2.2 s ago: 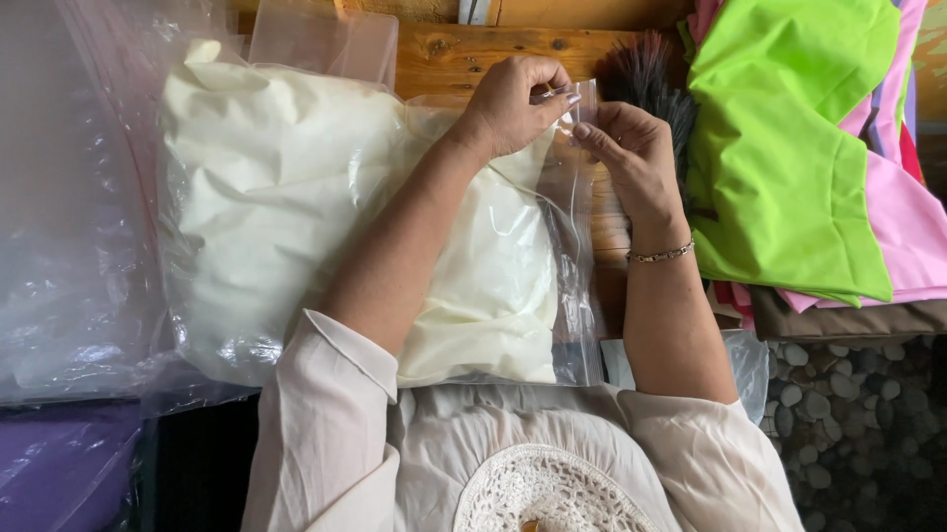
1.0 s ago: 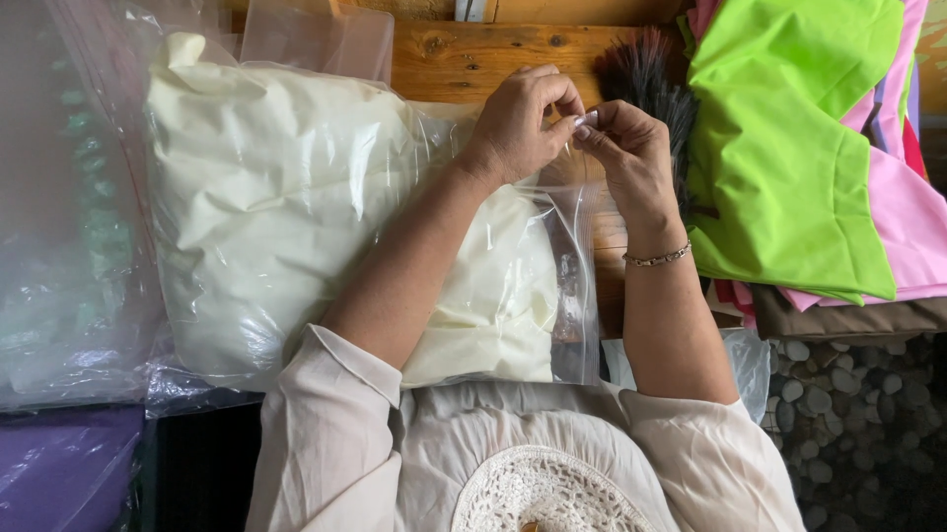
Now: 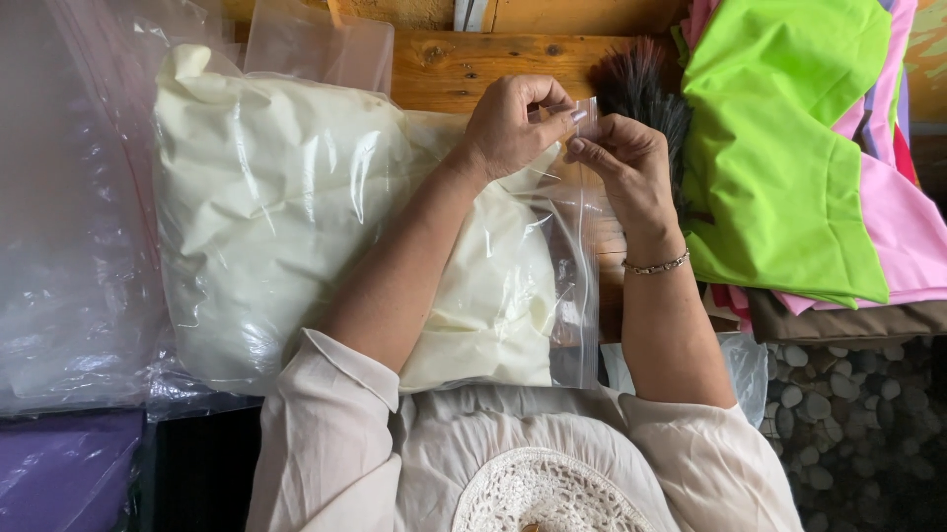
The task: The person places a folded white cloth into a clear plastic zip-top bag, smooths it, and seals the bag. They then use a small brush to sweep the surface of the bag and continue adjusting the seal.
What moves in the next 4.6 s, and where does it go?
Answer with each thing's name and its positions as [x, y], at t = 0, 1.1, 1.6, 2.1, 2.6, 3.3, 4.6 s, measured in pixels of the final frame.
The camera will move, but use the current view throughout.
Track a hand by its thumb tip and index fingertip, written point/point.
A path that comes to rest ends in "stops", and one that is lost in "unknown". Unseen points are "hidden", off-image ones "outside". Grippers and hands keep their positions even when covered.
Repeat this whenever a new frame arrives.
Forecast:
left hand: [580, 113]/[570, 123] [594, 136]/[573, 107] [572, 104]/[529, 117] [570, 125]/[564, 126] [572, 127]/[559, 131] [574, 140]/[560, 138] [558, 102]/[547, 102]
right hand: [569, 144]/[576, 148] [571, 144]/[587, 147] [561, 151]/[572, 153] [561, 153]/[569, 154] [564, 152]/[573, 153] [566, 144]/[571, 151] [562, 161]/[560, 168]

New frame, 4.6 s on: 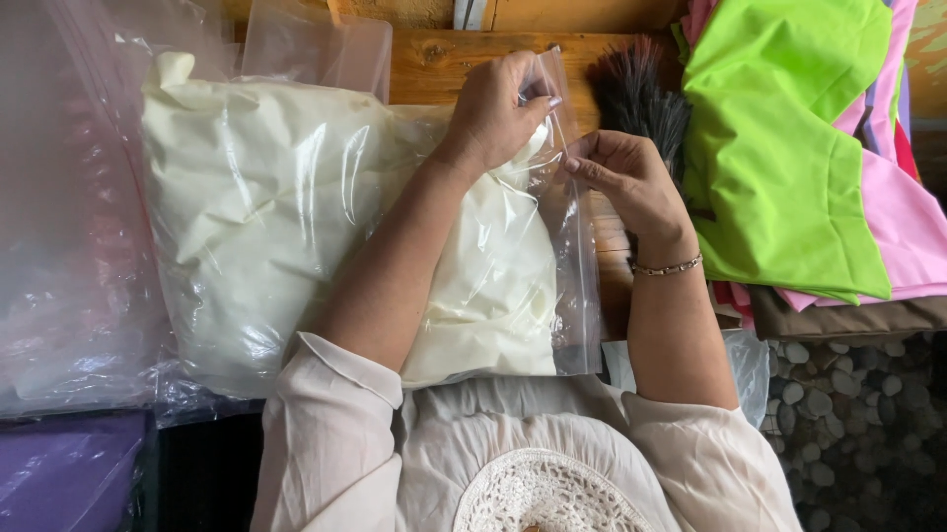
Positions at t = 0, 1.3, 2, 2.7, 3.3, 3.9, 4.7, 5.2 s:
clear zip-top bag with folded white cloth: [365, 233] [367, 233] [365, 234] [367, 232] [366, 227] [376, 227] [368, 212] [390, 214]
left hand: [558, 100]/[547, 101] [568, 121]/[558, 128] [578, 108]/[574, 109] [568, 94]/[558, 106] [534, 40]/[518, 60] [540, 26]/[524, 48] [595, 111]/[614, 92] [562, 206]/[569, 148]
right hand: [563, 160]/[561, 167] [558, 146]/[568, 155] [564, 140]/[574, 142] [561, 134]/[566, 138] [561, 203]/[566, 209] [590, 286]/[603, 301] [597, 258]/[611, 230] [616, 265]/[603, 259]

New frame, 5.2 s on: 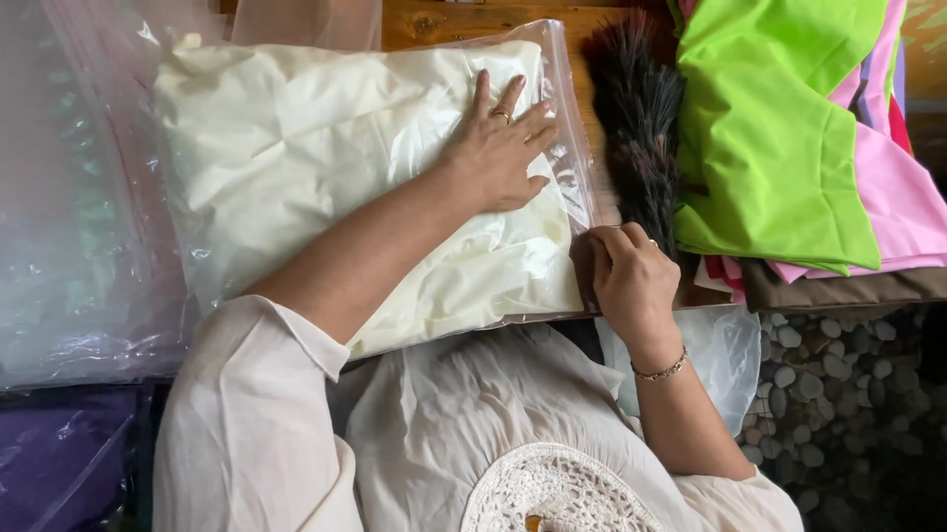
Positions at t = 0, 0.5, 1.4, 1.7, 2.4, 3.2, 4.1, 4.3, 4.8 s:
clear zip-top bag with folded white cloth: [377, 189] [377, 183] [373, 180] [371, 179] [372, 173] stops
right hand: [605, 240]/[593, 235] [598, 208]/[591, 171] [610, 256]/[594, 217] [622, 294]/[603, 258] [626, 295]/[625, 285] [621, 285]/[624, 258] [586, 215]/[575, 163] [586, 191]/[574, 129] [596, 273]/[595, 234]

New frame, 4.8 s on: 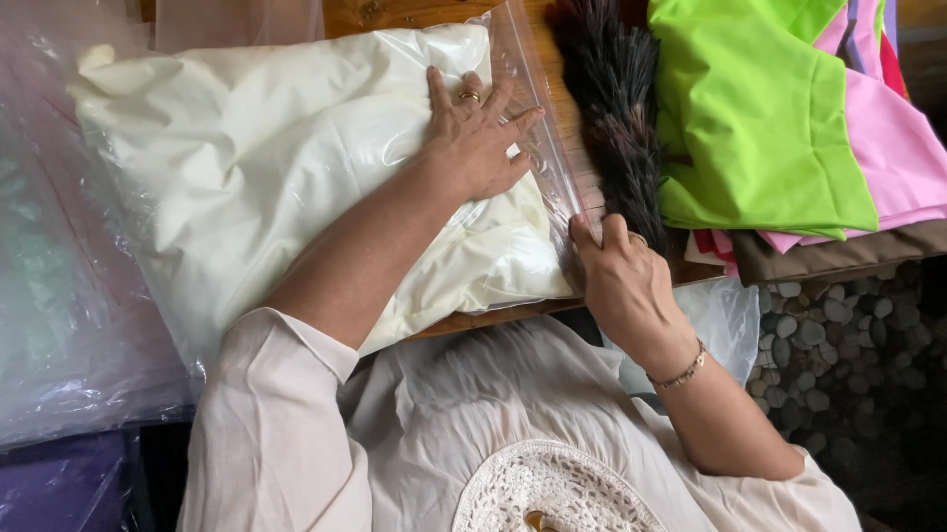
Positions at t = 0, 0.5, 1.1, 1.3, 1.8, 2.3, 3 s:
dark feather duster brush: [621, 118] [616, 114] [620, 115] [600, 119] [617, 122] [620, 132] [620, 132]
right hand: [583, 261]/[579, 220] [624, 218]/[632, 195] [639, 215]/[670, 179] [626, 224]/[643, 223] [644, 231]/[649, 209] [524, 238]/[543, 173] [566, 340]/[595, 268]

